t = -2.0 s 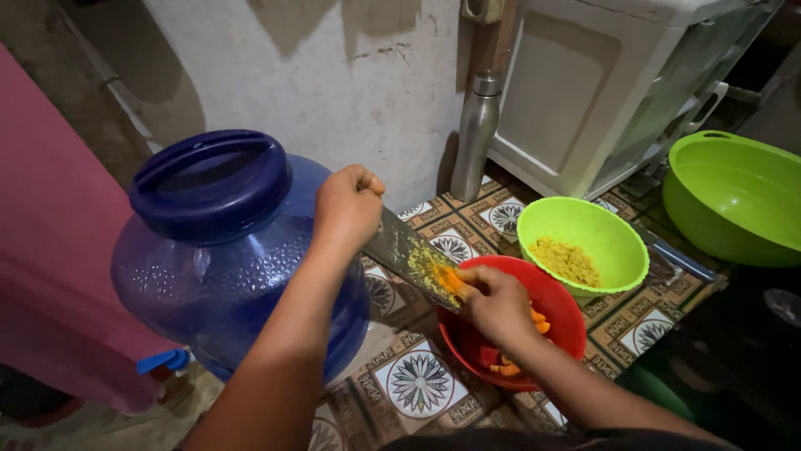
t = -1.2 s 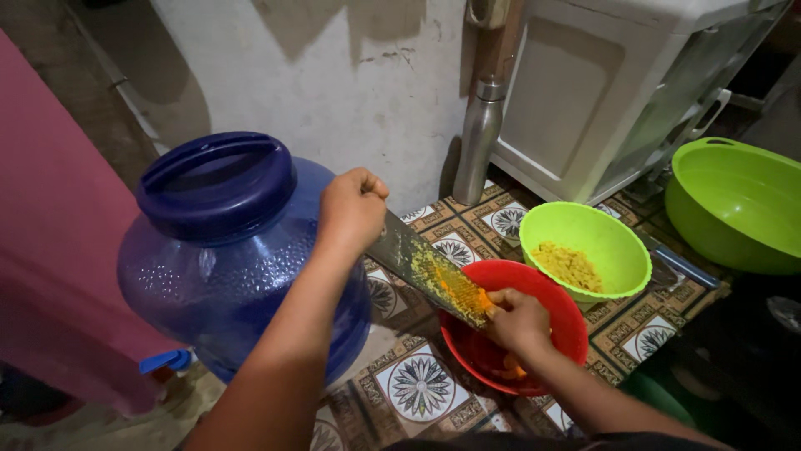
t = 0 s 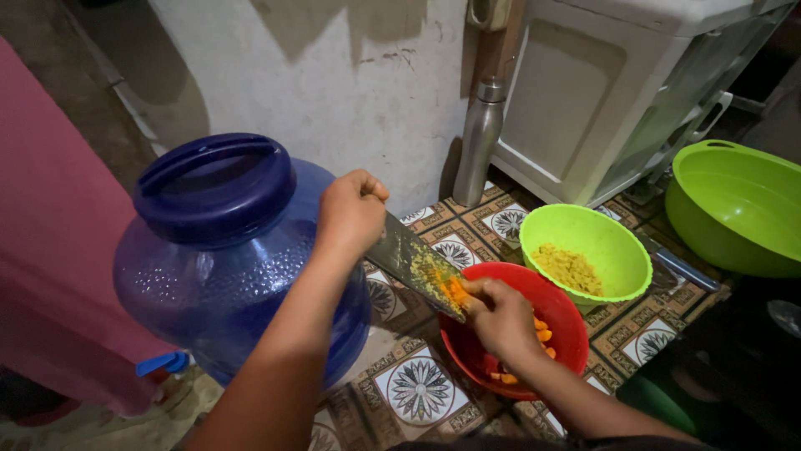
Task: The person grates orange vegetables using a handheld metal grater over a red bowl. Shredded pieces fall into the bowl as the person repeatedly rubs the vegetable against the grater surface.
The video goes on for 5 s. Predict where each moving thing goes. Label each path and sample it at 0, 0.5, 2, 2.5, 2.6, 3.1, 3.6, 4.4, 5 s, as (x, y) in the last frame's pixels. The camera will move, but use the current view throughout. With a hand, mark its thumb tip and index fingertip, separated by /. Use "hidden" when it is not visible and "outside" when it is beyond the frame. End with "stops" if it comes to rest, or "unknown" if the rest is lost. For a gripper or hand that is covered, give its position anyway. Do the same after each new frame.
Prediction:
orange vegetable piece: (457, 289) (423, 269) (447, 274) (451, 273) (476, 289) (486, 299) (483, 298) (454, 282) (484, 301)
right hand: (470, 301)/(470, 286) (433, 285)/(434, 271) (470, 292)/(459, 278) (471, 291)/(460, 273) (483, 301)/(478, 284) (490, 302)/(484, 288) (490, 302)/(486, 287) (470, 297)/(463, 281) (494, 309)/(485, 293)

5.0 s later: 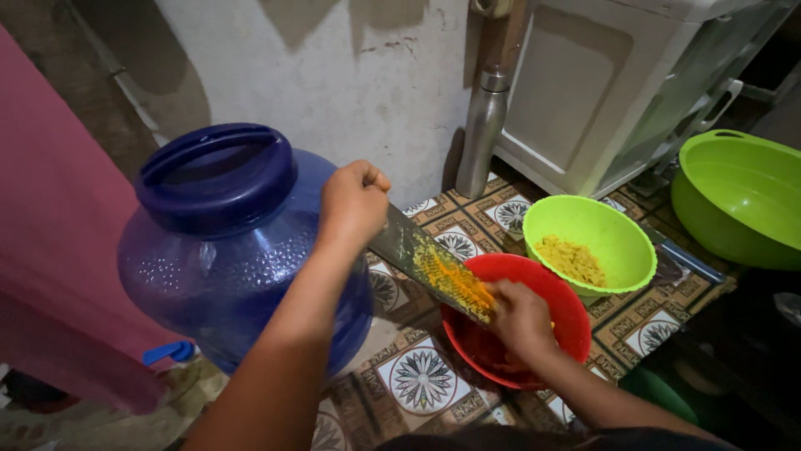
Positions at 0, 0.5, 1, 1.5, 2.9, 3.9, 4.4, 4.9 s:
orange vegetable piece: (484, 292) (494, 299) (498, 300) (497, 301) (467, 279) (464, 276) (456, 271) (449, 268)
right hand: (495, 300)/(486, 284) (494, 303)/(490, 288) (501, 299)/(496, 285) (496, 301)/(493, 291) (476, 290)/(473, 277) (477, 286)/(475, 274) (476, 282)/(472, 271) (471, 284)/(469, 270)

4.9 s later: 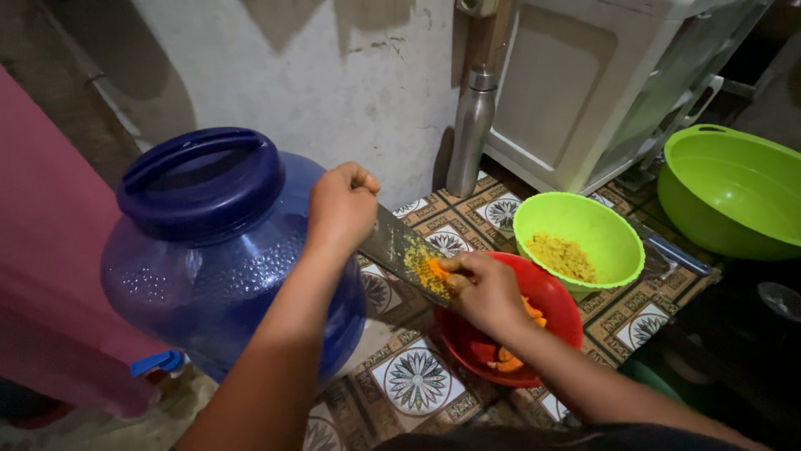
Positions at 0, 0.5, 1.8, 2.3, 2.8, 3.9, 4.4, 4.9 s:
orange vegetable piece: (438, 268) (424, 245) (447, 278) (444, 273) (457, 278) (482, 295) (490, 303) (421, 253)
right hand: (460, 283)/(457, 270) (434, 263)/(434, 248) (462, 287)/(460, 275) (456, 281)/(454, 268) (462, 282)/(458, 270) (485, 300)/(483, 294) (494, 308)/(488, 301) (431, 268)/(427, 252)

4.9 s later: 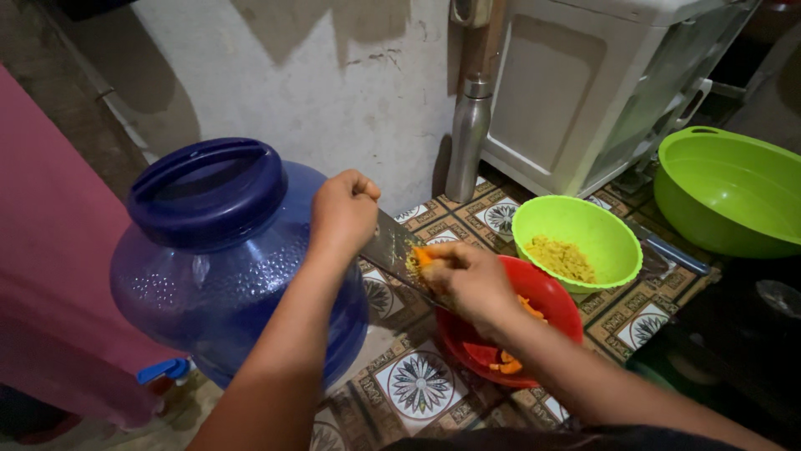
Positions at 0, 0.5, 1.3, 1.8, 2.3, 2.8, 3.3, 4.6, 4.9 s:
orange vegetable piece: (422, 257) (500, 309) (488, 302) (471, 296) (453, 277) (433, 266) (432, 270) (433, 267) (472, 287)
right hand: (432, 272)/(428, 256) (504, 317)/(499, 312) (492, 304)/(486, 288) (483, 302)/(480, 293) (476, 304)/(467, 279) (462, 285)/(448, 269) (456, 288)/(447, 273) (457, 284)/(442, 271) (481, 298)/(468, 284)

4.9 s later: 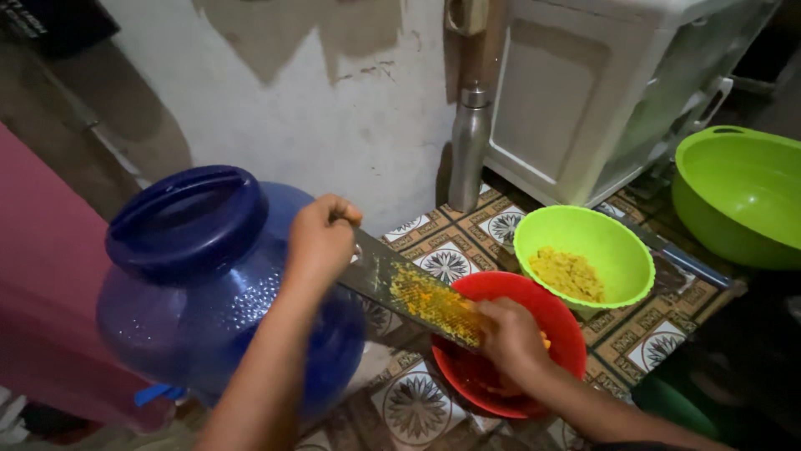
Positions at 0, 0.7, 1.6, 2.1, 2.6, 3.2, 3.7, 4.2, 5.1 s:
orange vegetable piece: (471, 308) (436, 291) (431, 294) (435, 295) (440, 299) (473, 312) (482, 315) (475, 313) (475, 305)
right hand: (480, 320)/(466, 306) (461, 307)/(444, 294) (460, 310)/(442, 298) (459, 314)/(447, 298) (464, 319)/(451, 304) (485, 324)/(474, 308) (493, 326)/(479, 311) (480, 320)/(472, 307) (478, 310)/(476, 300)

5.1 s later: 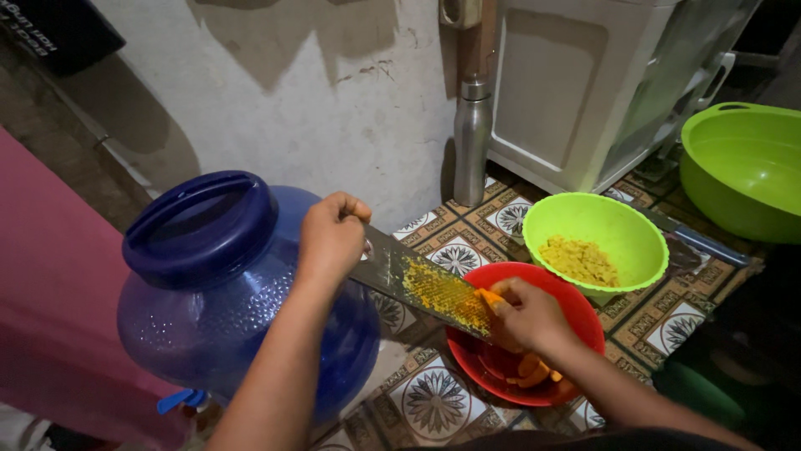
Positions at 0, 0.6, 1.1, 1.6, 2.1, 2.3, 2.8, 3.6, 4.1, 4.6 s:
orange vegetable piece: (491, 298) (499, 310) (488, 305) (472, 299) (456, 293) (486, 306) (495, 311) (457, 296) (500, 309) (485, 306)
right hand: (493, 302)/(491, 294) (503, 318)/(498, 299) (495, 309)/(485, 292) (477, 305)/(470, 289) (468, 301)/(461, 285) (489, 307)/(485, 295) (490, 308)/(491, 304) (467, 305)/(462, 286) (502, 317)/(503, 300) (483, 307)/(486, 298)

